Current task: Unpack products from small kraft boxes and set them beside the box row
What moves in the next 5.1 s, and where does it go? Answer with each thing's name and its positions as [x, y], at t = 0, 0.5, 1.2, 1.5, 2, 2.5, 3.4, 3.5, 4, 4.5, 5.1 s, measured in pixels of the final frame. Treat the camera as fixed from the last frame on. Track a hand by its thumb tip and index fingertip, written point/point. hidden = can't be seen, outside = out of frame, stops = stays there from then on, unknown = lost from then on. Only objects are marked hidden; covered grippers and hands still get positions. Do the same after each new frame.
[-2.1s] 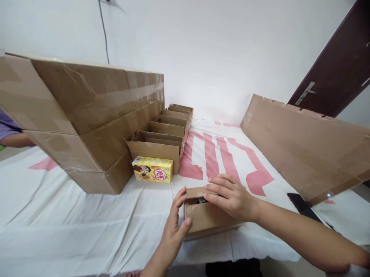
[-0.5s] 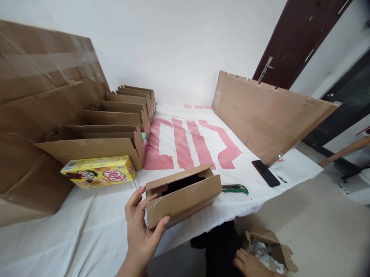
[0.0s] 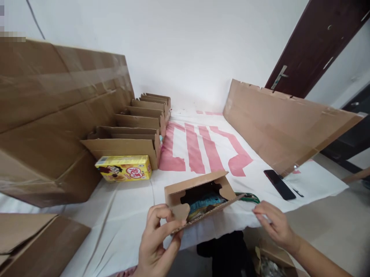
small kraft box: [199, 200] [207, 202] [206, 197] [205, 197] [200, 195] [199, 192] [154, 193] [163, 193] [163, 193] [163, 193] [150, 192]
blue snack pouch: [205, 205] [205, 205] [202, 206] [200, 207] [190, 205] [192, 198] [239, 138] [237, 137] [202, 133] [211, 141] [220, 206]
left hand: [176, 230]/[185, 225] [177, 242]/[189, 229] [183, 234]/[191, 221] [181, 233]/[189, 219] [182, 230]/[188, 221] [178, 229]/[183, 220] [161, 186]/[154, 170] [161, 186]/[154, 170] [189, 126]/[187, 126] [210, 136]/[195, 126] [154, 207]/[175, 185]
right hand: [259, 217]/[252, 215] [234, 234]/[221, 202] [210, 208]/[202, 206] [204, 216]/[195, 219] [200, 215]/[184, 204] [207, 187]/[205, 188] [250, 142]/[247, 145] [250, 142]/[245, 144] [218, 146]/[219, 139] [216, 137]/[211, 139] [228, 198]/[220, 191]

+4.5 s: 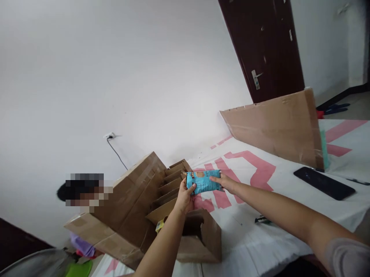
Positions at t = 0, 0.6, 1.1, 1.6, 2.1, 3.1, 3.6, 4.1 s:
small kraft box: [198, 239] [185, 239] [168, 240] [169, 235] [171, 232] [175, 213] [175, 207] [175, 205]
blue snack pouch: [203, 182] [242, 236] [244, 245] [243, 249] stops
left hand: [198, 181]/[191, 176] [188, 250]/[196, 227] [174, 256]/[168, 238] unknown
right hand: [208, 176]/[209, 176] [246, 224]/[242, 219] [250, 232]/[244, 222] [252, 236]/[243, 221] stops

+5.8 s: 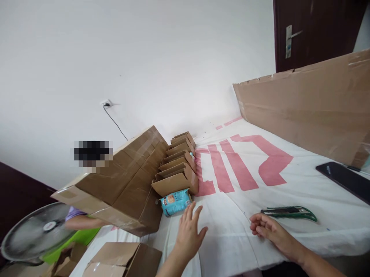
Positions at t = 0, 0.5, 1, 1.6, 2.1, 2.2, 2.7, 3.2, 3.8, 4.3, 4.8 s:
small kraft box: [124, 262] [124, 262] [192, 241] [220, 233] [219, 231] [217, 230] [200, 242] [203, 240] [212, 233] [216, 233] [204, 238]
green utility knife: [289, 212] [289, 212] [289, 212] [289, 212] [276, 212] [269, 198] [193, 215] [193, 218] [227, 202] [278, 207] [239, 220]
right hand: [255, 225]/[250, 221] [256, 228]/[252, 224] [257, 227]/[252, 224] [254, 225]/[253, 224] [278, 212]/[272, 204] [271, 201]/[266, 194] [198, 218]/[191, 220] [196, 228]/[193, 225] [229, 207]/[223, 209] [288, 209]/[273, 203] [207, 232]/[201, 223]

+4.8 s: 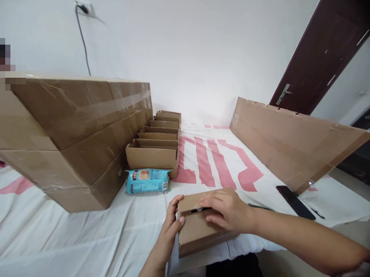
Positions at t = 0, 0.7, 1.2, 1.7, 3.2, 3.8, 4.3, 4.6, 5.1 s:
small kraft box: [207, 222] [211, 219] [212, 218] stops
left hand: [182, 214]/[181, 198] [182, 212]/[181, 197] [182, 212]/[180, 197] [183, 213]/[181, 197] [184, 215]/[188, 213] [184, 215]/[188, 213] [183, 214]/[188, 213] [184, 214]/[188, 212] [184, 214]/[187, 206]
right hand: [207, 216]/[201, 207] [230, 186]/[230, 186] [255, 257]/[247, 261] outside [232, 211]/[229, 204] [233, 212]/[229, 204] [231, 201]/[230, 205] [240, 206]/[239, 207] [229, 201]/[229, 205]

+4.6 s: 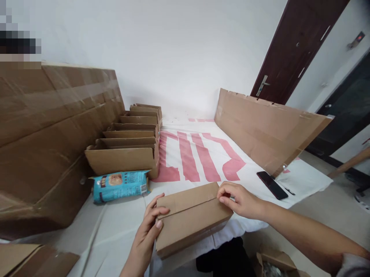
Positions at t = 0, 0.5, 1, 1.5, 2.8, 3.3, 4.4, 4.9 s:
small kraft box: [193, 217] [193, 218] [194, 217] [197, 218] [195, 219] [186, 216] [174, 210] [170, 214]
white Super Meal packet: hidden hidden hidden [191, 202] [189, 222] [206, 169] [183, 138] [227, 181]
left hand: [162, 218]/[167, 213] [162, 217]/[167, 207] [161, 217]/[166, 208] [163, 227]/[159, 215] [177, 252]/[158, 203] [162, 239]/[139, 194] [183, 137]/[172, 135] [192, 255]/[199, 254]
right hand: [221, 199]/[220, 200] [211, 195]/[211, 199] [242, 254]/[241, 259] outside [203, 215]/[199, 210] [225, 163]/[225, 161] [194, 149]/[193, 135] [237, 183]/[226, 176]

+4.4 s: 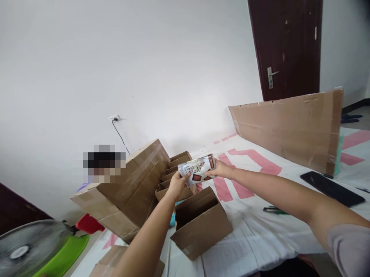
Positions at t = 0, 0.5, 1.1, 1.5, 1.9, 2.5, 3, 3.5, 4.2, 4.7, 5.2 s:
small kraft box: [169, 192] [169, 192] [169, 192] [169, 192] [169, 192] [176, 192] [177, 182] [177, 177] stops
small kraft box: [201, 225] [203, 229] [172, 235] [173, 231] [174, 221] [174, 206] [176, 195] [178, 189] [178, 187] [177, 185] [174, 187]
white Super Meal packet: [197, 169] [247, 194] [211, 205] [218, 201] [217, 202] [215, 202] [213, 202] [213, 203] [188, 200] [175, 199] [175, 199]
left hand: [193, 171]/[190, 170] [221, 261]/[227, 261] [188, 253]/[190, 244] [185, 247]/[181, 245] [185, 231]/[182, 234] [186, 213]/[183, 215] [187, 200]/[183, 201] [191, 190]/[188, 194] [182, 201]/[179, 199] [195, 198]/[202, 188] [191, 201]/[196, 194]
right hand: [204, 176]/[205, 164] [256, 195]/[247, 190] [217, 208]/[212, 208] [223, 203]/[219, 202] [223, 204]/[218, 202] [222, 205]/[216, 204] [221, 207]/[216, 206] [220, 208]/[215, 206] [219, 211]/[220, 210] [218, 213]/[220, 215] [218, 214]/[220, 214]

